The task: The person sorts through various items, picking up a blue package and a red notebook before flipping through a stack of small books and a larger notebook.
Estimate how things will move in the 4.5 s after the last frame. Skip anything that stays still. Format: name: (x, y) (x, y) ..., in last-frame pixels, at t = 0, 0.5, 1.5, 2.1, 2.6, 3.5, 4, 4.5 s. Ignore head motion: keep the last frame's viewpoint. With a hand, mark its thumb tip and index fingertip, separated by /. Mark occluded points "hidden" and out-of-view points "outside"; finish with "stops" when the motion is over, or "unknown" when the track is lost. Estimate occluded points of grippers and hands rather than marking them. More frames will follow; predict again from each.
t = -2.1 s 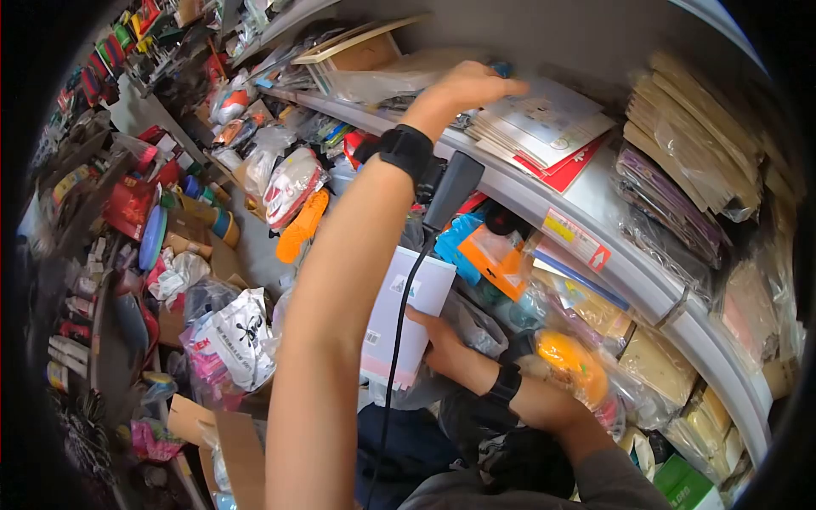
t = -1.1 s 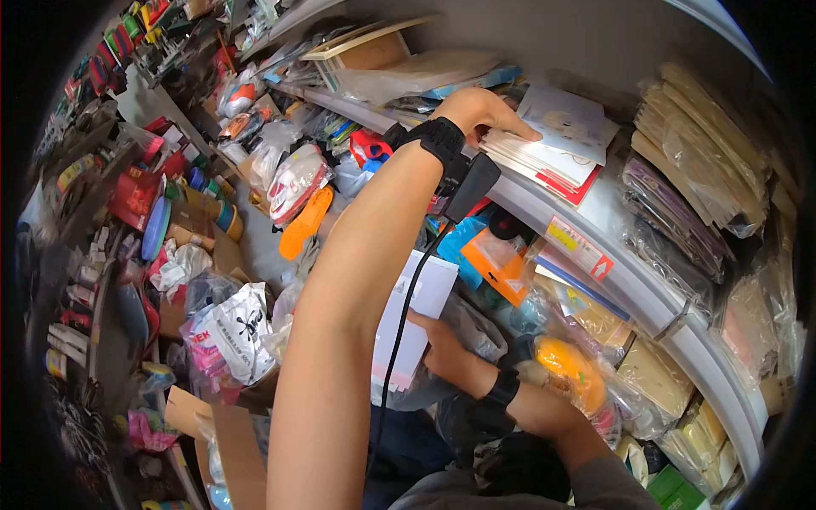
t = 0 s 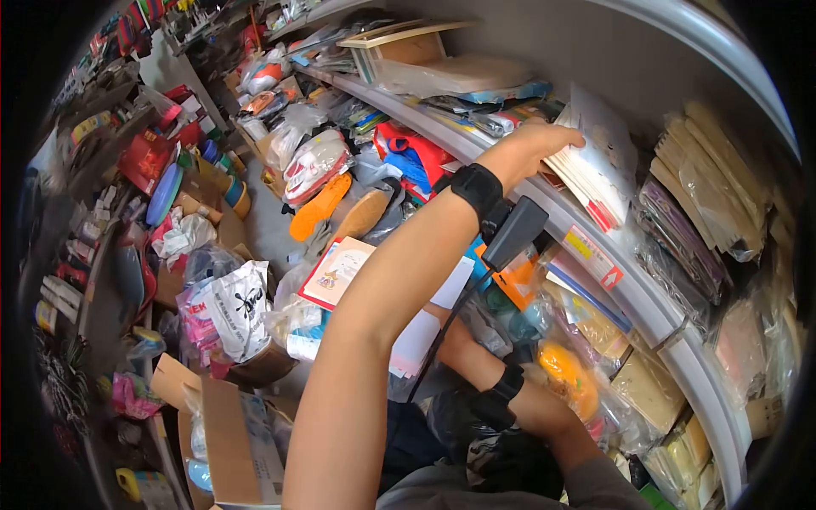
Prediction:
stack of notebooks with pale blue cover: (594, 159) (393, 217) (330, 278) (379, 306) (360, 317) (389, 388) stops
stack of white and pink notebooks: (418, 329) (387, 363) hidden hidden hidden hidden hidden hidden
left hand: (584, 139)/(577, 146) (334, 273)/(337, 241) (329, 326)/(318, 289) (387, 341)/(370, 310) (348, 333)/(341, 319) (363, 393)/(379, 384) unknown
right hand: (421, 301)/(411, 298) (423, 298)/(407, 293) (353, 297)/(361, 266) (400, 332)/(397, 292) (392, 308)/(390, 255) (606, 148)/(608, 149) (615, 146)/(612, 151) (606, 154)/(601, 155)

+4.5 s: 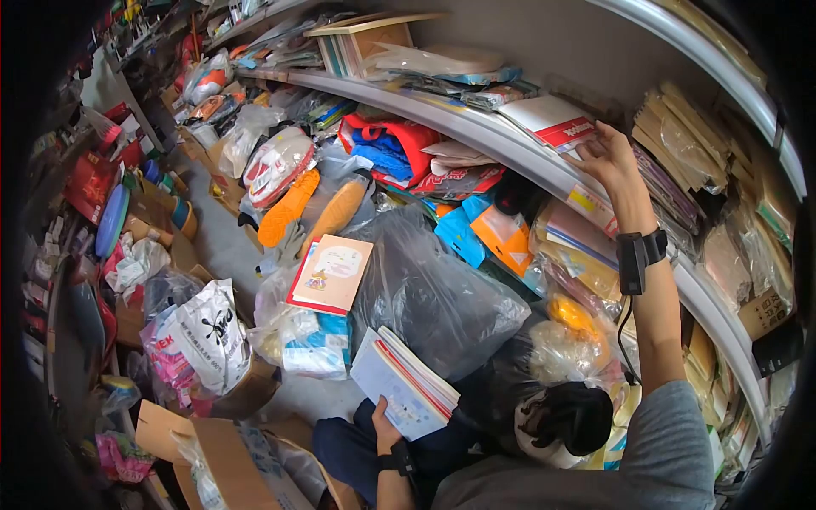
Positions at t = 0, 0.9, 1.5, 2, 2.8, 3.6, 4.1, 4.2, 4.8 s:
stack of notebooks with pale blue cover: (403, 384) (403, 383) (403, 383) (407, 413) (363, 452) (341, 418) (348, 425) stops
red and white notebook: (549, 121) (538, 106) (569, 79) (387, 306) (349, 398) (370, 436) (381, 433) (381, 433) hidden
left hand: (381, 397)/(393, 385) (381, 396)/(394, 385) (381, 397)/(393, 385) (375, 410)/(384, 396) (332, 428)/(330, 413) (360, 457)/(331, 440) (374, 461)/(322, 447) (376, 460)/(319, 447) (355, 467)/(293, 447)
right hand: (595, 124)/(590, 125) (576, 103)/(571, 107) (582, 86)/(583, 87) (424, 305)/(405, 291) (368, 403)/(352, 353) (378, 431)/(352, 393) (386, 435)/(353, 392) (386, 436)/(351, 393) (386, 435)/(360, 402)

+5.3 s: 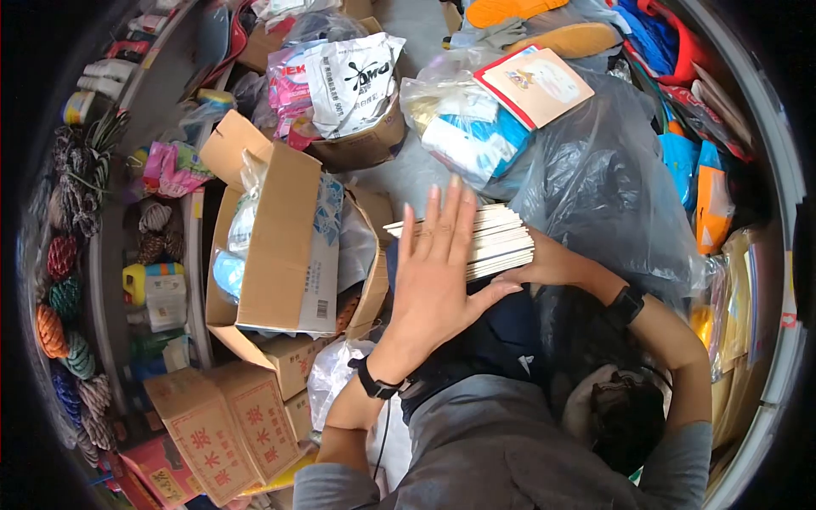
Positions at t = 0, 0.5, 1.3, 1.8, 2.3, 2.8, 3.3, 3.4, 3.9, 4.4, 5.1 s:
stack of notebooks with pale blue cover: (485, 242) (463, 253) (465, 250) (463, 241) (459, 291) (420, 294) (445, 285) (446, 286) (448, 273) (431, 277) (436, 258)
left hand: (511, 285)/(466, 192) (326, 231)/(345, 194) (408, 278)/(395, 225) (455, 287)/(427, 254) (436, 320)/(374, 263) (424, 321)/(398, 287) (428, 322)/(401, 287) (431, 323)/(410, 291) (423, 302)/(401, 269) (425, 301)/(406, 266) (431, 297)/(385, 240)
right hand: (501, 281)/(494, 212) (491, 285)/(489, 210) (491, 284)/(495, 214) (493, 280)/(494, 216) (475, 309)/(463, 263) (458, 308)/(417, 258) (501, 296)/(487, 223) (498, 298)/(486, 227) (496, 281)/(497, 222) (474, 298)/(434, 240) (477, 280)/(470, 224)

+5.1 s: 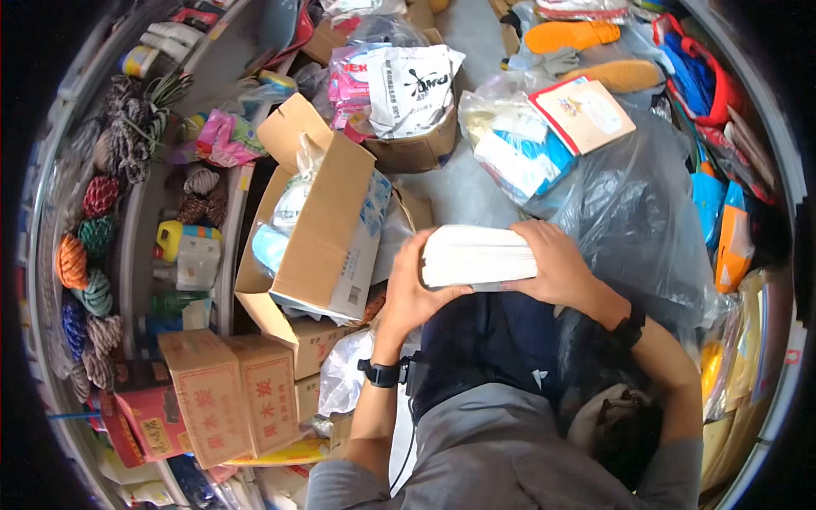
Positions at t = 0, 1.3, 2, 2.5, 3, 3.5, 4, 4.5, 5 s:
stack of notebooks with pale blue cover: (478, 255) (496, 261) (492, 225) (507, 255) (520, 242) (525, 242) (528, 226) (527, 231) (486, 259)
red and white notebook: hidden hidden (499, 266) (520, 261) (555, 232) (570, 242) (572, 226) (569, 227) (524, 257)
left hand: (467, 291)/(433, 231) (486, 296)/(455, 252) (487, 265)/(451, 230) (487, 247)/(476, 247) (484, 258)/(479, 226) (485, 263)/(483, 229) (489, 255)/(485, 221) (471, 249)/(489, 229) (492, 271)/(475, 247)
right hand: (511, 282)/(513, 228) (530, 285)/(529, 224) (523, 267)/(525, 236) (538, 240)/(524, 238) (562, 223)/(531, 232) (562, 224)/(532, 230) (580, 207)/(544, 215) (576, 212)/(540, 219) (548, 236)/(525, 241)

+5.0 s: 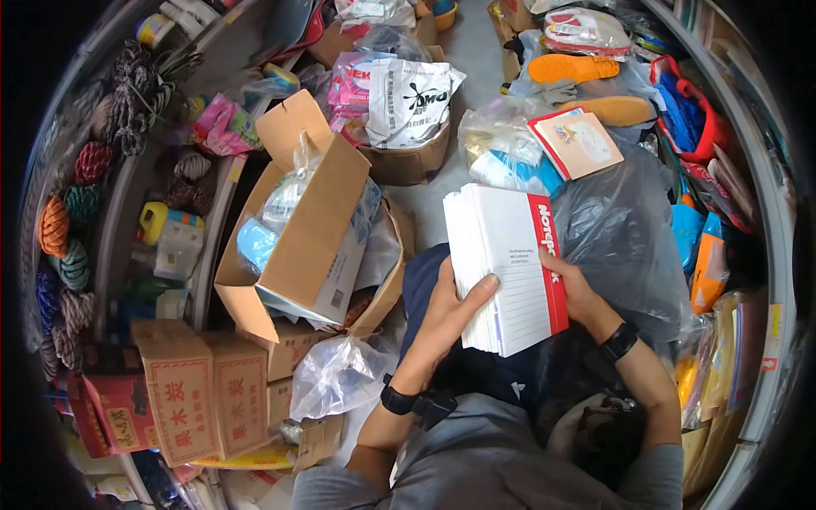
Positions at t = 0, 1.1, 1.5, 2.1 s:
stack of notebooks with pale blue cover: (482, 268) (484, 296) (503, 308) (500, 306)
left hand: (492, 277)/(472, 255) (508, 320)/(461, 291) (488, 312)/(474, 292) (480, 311)/(472, 292)
right hand: (540, 250)/(516, 255) (510, 288)/(502, 294) (498, 306)/(512, 269) (495, 303)/(533, 244)

